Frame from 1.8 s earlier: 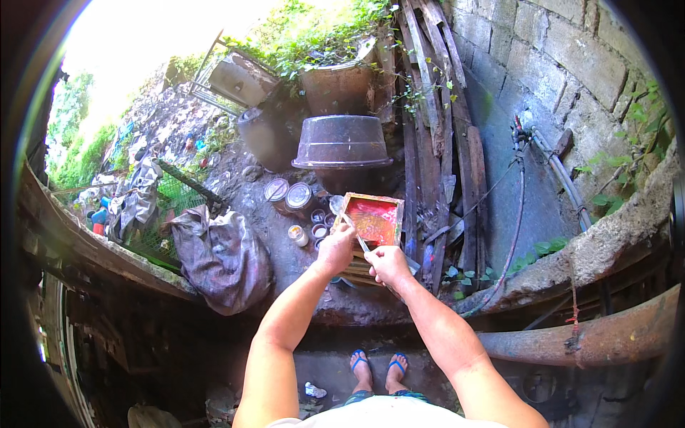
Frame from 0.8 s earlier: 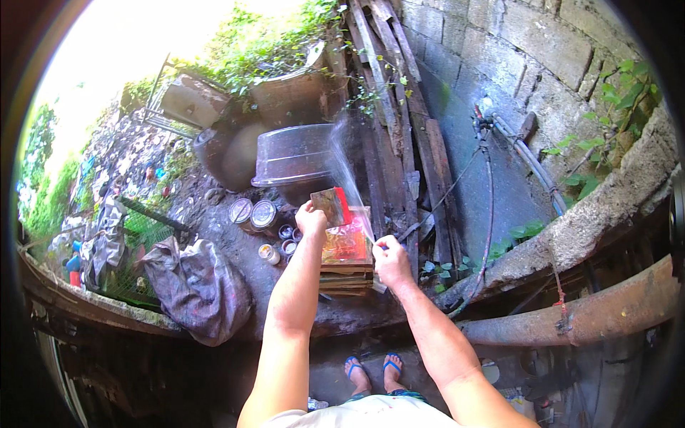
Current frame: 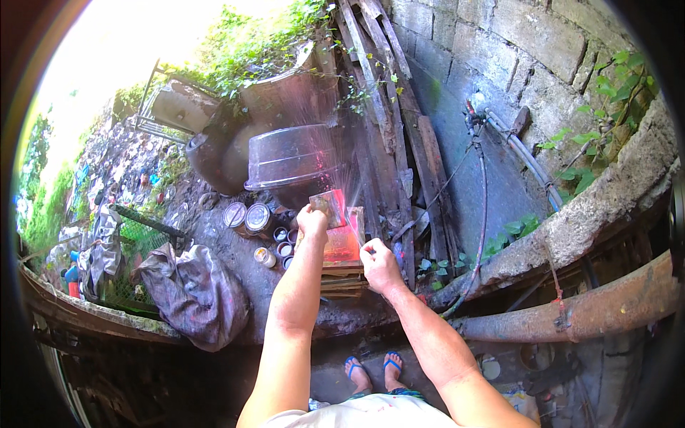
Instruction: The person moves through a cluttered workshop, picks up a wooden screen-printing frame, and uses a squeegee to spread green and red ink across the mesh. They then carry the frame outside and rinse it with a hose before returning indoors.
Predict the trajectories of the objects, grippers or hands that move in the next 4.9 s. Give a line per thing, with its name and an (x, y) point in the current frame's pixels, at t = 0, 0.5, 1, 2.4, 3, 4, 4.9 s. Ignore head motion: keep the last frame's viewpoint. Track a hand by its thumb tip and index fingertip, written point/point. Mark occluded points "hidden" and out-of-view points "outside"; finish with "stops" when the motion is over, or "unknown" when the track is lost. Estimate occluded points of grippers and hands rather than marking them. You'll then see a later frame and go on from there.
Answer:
small wooden squeegee with red ink: (329, 210) (329, 214) (330, 214) (286, 210) (223, 379) outside hidden
left hand: (318, 213)/(315, 203) (321, 217)/(322, 208) (319, 217)/(319, 207) (284, 218)/(272, 215) (230, 386)/(229, 387) outside (306, 255)/(283, 248)
right hand: (363, 248)/(364, 249) (362, 237)/(364, 239) (356, 247)/(359, 249) (354, 249)/(358, 257) (356, 236)/(357, 233) (338, 225)/(349, 234) (353, 264)/(343, 250)

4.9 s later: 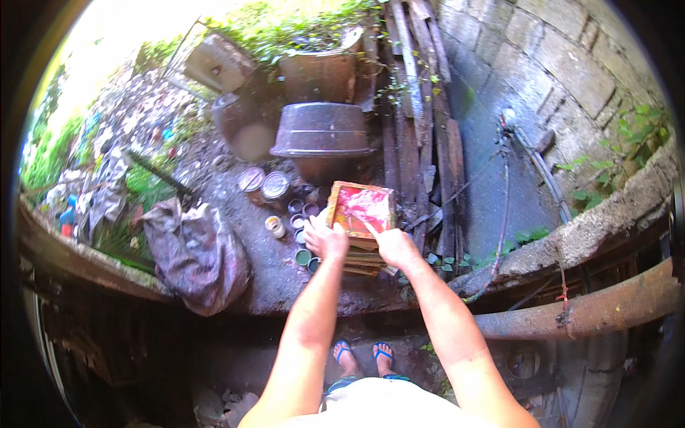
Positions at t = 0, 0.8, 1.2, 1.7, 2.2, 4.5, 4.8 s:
wooden screen-printing frame with red ink: (361, 210) (366, 214) (371, 206) (339, 173) (258, 227) (288, 287) (294, 288)
thin water hose: (497, 267) (493, 275) (495, 274) (490, 265) (469, 243) (457, 268) (458, 267)
left hand: (333, 225)/(309, 215) (339, 230)/(328, 231) (351, 218)/(349, 215) (318, 181)/(301, 167) (242, 223)/(235, 217) (283, 291)/(271, 287) (297, 296)/(281, 292)
right hand: (380, 241)/(372, 225) (382, 241)/(381, 243) (391, 232)/(388, 227) (384, 202)/(383, 198) (302, 238)/(301, 237) (324, 307)/(326, 303) (336, 307)/(339, 312)

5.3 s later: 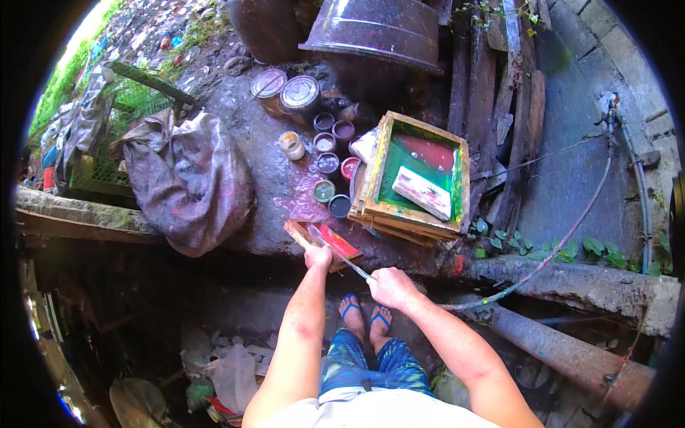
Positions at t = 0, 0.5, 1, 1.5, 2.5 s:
wooden screen-printing frame with red ink: (324, 244) (332, 247) (300, 240) (286, 240) (309, 259)
thin water hose: (541, 266) (538, 263) (540, 265) (555, 263) (546, 271)
left hand: (327, 243)/(299, 235) (320, 234)/(295, 221) (290, 244)/(266, 230) (278, 246)/(249, 236) (295, 263)/(271, 248)
right hand: (370, 281)/(374, 286) (379, 278)/(376, 267) (363, 275)/(363, 269) (369, 287)/(369, 284) (359, 294)/(361, 290)

